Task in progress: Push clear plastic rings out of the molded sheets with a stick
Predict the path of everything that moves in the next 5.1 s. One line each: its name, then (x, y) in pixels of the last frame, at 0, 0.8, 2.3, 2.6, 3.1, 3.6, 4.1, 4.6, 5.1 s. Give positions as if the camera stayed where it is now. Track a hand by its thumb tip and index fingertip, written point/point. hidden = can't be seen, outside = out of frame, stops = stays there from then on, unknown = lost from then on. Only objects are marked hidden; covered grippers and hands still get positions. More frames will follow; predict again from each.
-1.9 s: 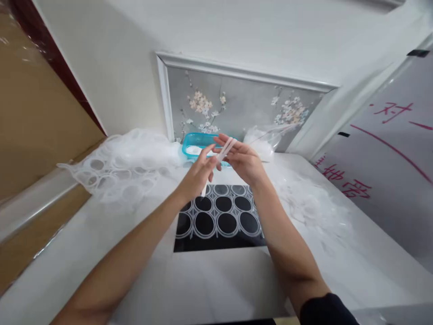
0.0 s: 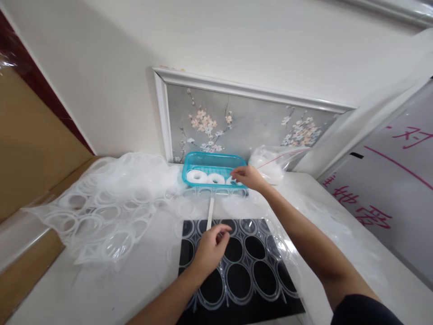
white stick tool: (210, 214) (244, 236) (222, 218) (222, 219) (228, 256) (255, 229) (248, 234) (266, 223) (261, 235)
left hand: (228, 234)/(232, 231) (241, 267)/(229, 274) (205, 286)/(202, 256) (205, 285)/(202, 256) (207, 291)/(202, 255) (205, 286)/(202, 256) (218, 287)/(214, 247) (226, 289)/(221, 248) (237, 286)/(230, 245)
right hand: (233, 176)/(230, 178) (242, 241)/(242, 255) (196, 230)/(197, 231) (196, 231)/(197, 232) (198, 248)/(190, 250) (222, 232)/(217, 232) (219, 242)/(213, 243) (241, 226)/(238, 228) (239, 236)/(233, 238)

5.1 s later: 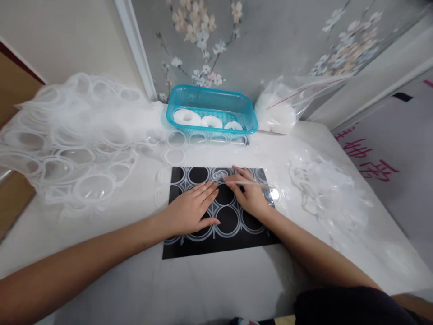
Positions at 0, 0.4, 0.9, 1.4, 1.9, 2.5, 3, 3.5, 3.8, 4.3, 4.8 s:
white stick tool: (250, 183) (279, 171) (273, 175) (276, 174) (306, 157) (297, 177) (301, 176) (304, 176) (298, 176) (285, 187) (290, 175)
left hand: (220, 224)/(217, 191) (234, 221)/(229, 191) (244, 220)/(241, 191) (244, 220)/(241, 191) (243, 225)/(240, 192) (259, 214)/(258, 189) stops
right hand: (227, 183)/(221, 185) (256, 168)/(250, 176) (252, 175)/(244, 179) (254, 173)/(246, 179) (282, 158)/(269, 160) (276, 172)/(267, 176) (297, 164)/(285, 163) (281, 169)/(271, 166) (277, 171)/(267, 169) (264, 180)/(257, 178) (269, 161)/(260, 160)

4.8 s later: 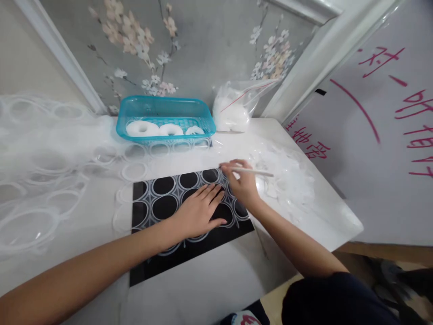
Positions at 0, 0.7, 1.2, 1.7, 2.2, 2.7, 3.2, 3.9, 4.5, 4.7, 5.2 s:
white stick tool: (248, 171) (236, 178) (226, 195) (213, 176) (211, 182) (206, 185) (190, 176) (215, 139) (164, 180) (166, 181) (238, 110)
molded clear plastic ring sheet: (184, 196) (184, 196) (184, 196) (184, 196) (184, 196) (184, 196) (184, 196) (184, 196) (184, 196) (184, 196) (193, 211)
left hand: (227, 220)/(223, 191) (212, 223)/(209, 195) (213, 223)/(210, 194) (200, 228)/(194, 197) (196, 229)/(189, 200) (194, 229)/(189, 200) (195, 235)/(187, 203) (195, 236)/(189, 205) unknown
right hand: (228, 161)/(222, 162) (213, 179)/(209, 180) (210, 189)/(202, 186) (193, 177)/(189, 180) (188, 185)/(185, 186) (203, 171)/(195, 169) (167, 192)/(165, 196) (179, 148)/(169, 149) (143, 198)/(140, 203) (144, 202)/(139, 205) (194, 99)/(186, 101)

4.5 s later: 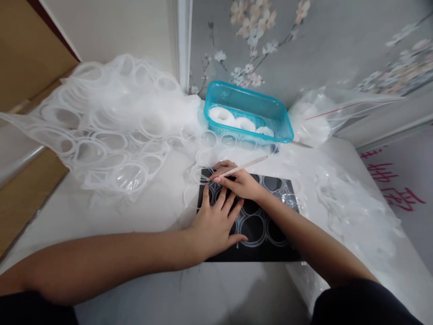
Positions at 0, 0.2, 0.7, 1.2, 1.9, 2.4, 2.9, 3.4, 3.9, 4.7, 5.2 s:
white stick tool: (239, 168) (240, 169) outside hidden hidden hidden hidden hidden hidden hidden hidden
molded clear plastic ring sheet: (248, 200) (248, 200) (251, 207) (246, 209) stops
bunch of clear plastic rings: hidden hidden (342, 98) outside hidden hidden hidden hidden hidden hidden hidden
right hand: (215, 178)/(209, 181) (214, 181)/(208, 183) (360, 90)/(343, 91) unknown

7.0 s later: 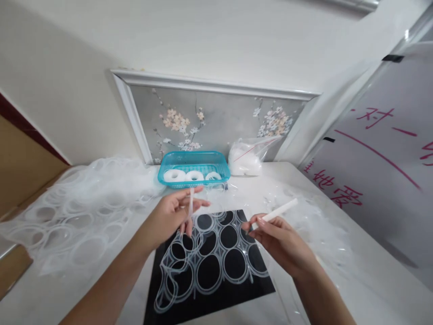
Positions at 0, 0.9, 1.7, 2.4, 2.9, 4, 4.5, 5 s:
white stick tool: (273, 215) (262, 217) (266, 215) (268, 214) (269, 214) (253, 281) (315, 243) hidden
molded clear plastic ring sheet: (208, 253) (208, 253) (208, 253) (208, 253) (208, 253) (189, 264) (227, 225) hidden
bunch of clear plastic rings: (190, 206) (215, 171) (216, 171) (217, 170) hidden hidden hidden hidden
left hand: (201, 199)/(204, 188) (219, 174)/(217, 169) (216, 173)/(213, 168) (220, 173)/(217, 168) unknown
right hand: (254, 218)/(249, 223) (248, 218)/(241, 223) (253, 215)/(243, 221) (255, 214)/(245, 219) (256, 213)/(245, 218) (231, 279)/(216, 262) (275, 241)/(250, 238) unknown

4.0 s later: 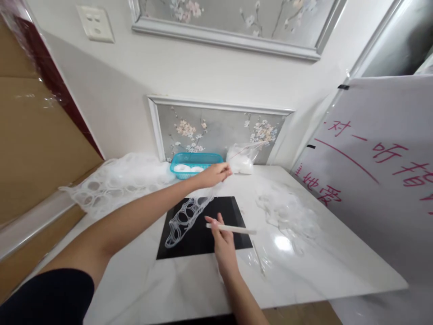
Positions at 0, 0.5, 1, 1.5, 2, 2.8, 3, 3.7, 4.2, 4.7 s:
white stick tool: (231, 228) (261, 189) (412, 53) (235, 148) (202, 191) (195, 212) (185, 241) (197, 229) (200, 231) (225, 193)
molded clear plastic ring sheet: (189, 213) (212, 180) (199, 184) (199, 218) (205, 226) (209, 225) stops
left hand: (231, 173)/(228, 178) (196, 110)/(194, 116) (117, 102)/(114, 115) (161, 158)/(156, 164) (173, 236)/(181, 232) (177, 252)/(182, 238) (178, 263)/(183, 239) (175, 268)/(175, 256) (175, 265)/(175, 251) (174, 259)/(167, 259)
right hand: (215, 222)/(208, 220) (237, 185)/(228, 193) (338, 125)/(302, 152) (233, 158)/(234, 168) (192, 197)/(190, 203) (179, 222)/(174, 223) (182, 219)/(176, 220) (179, 237)/(175, 240) (179, 240)/(175, 242) (205, 195)/(199, 197)

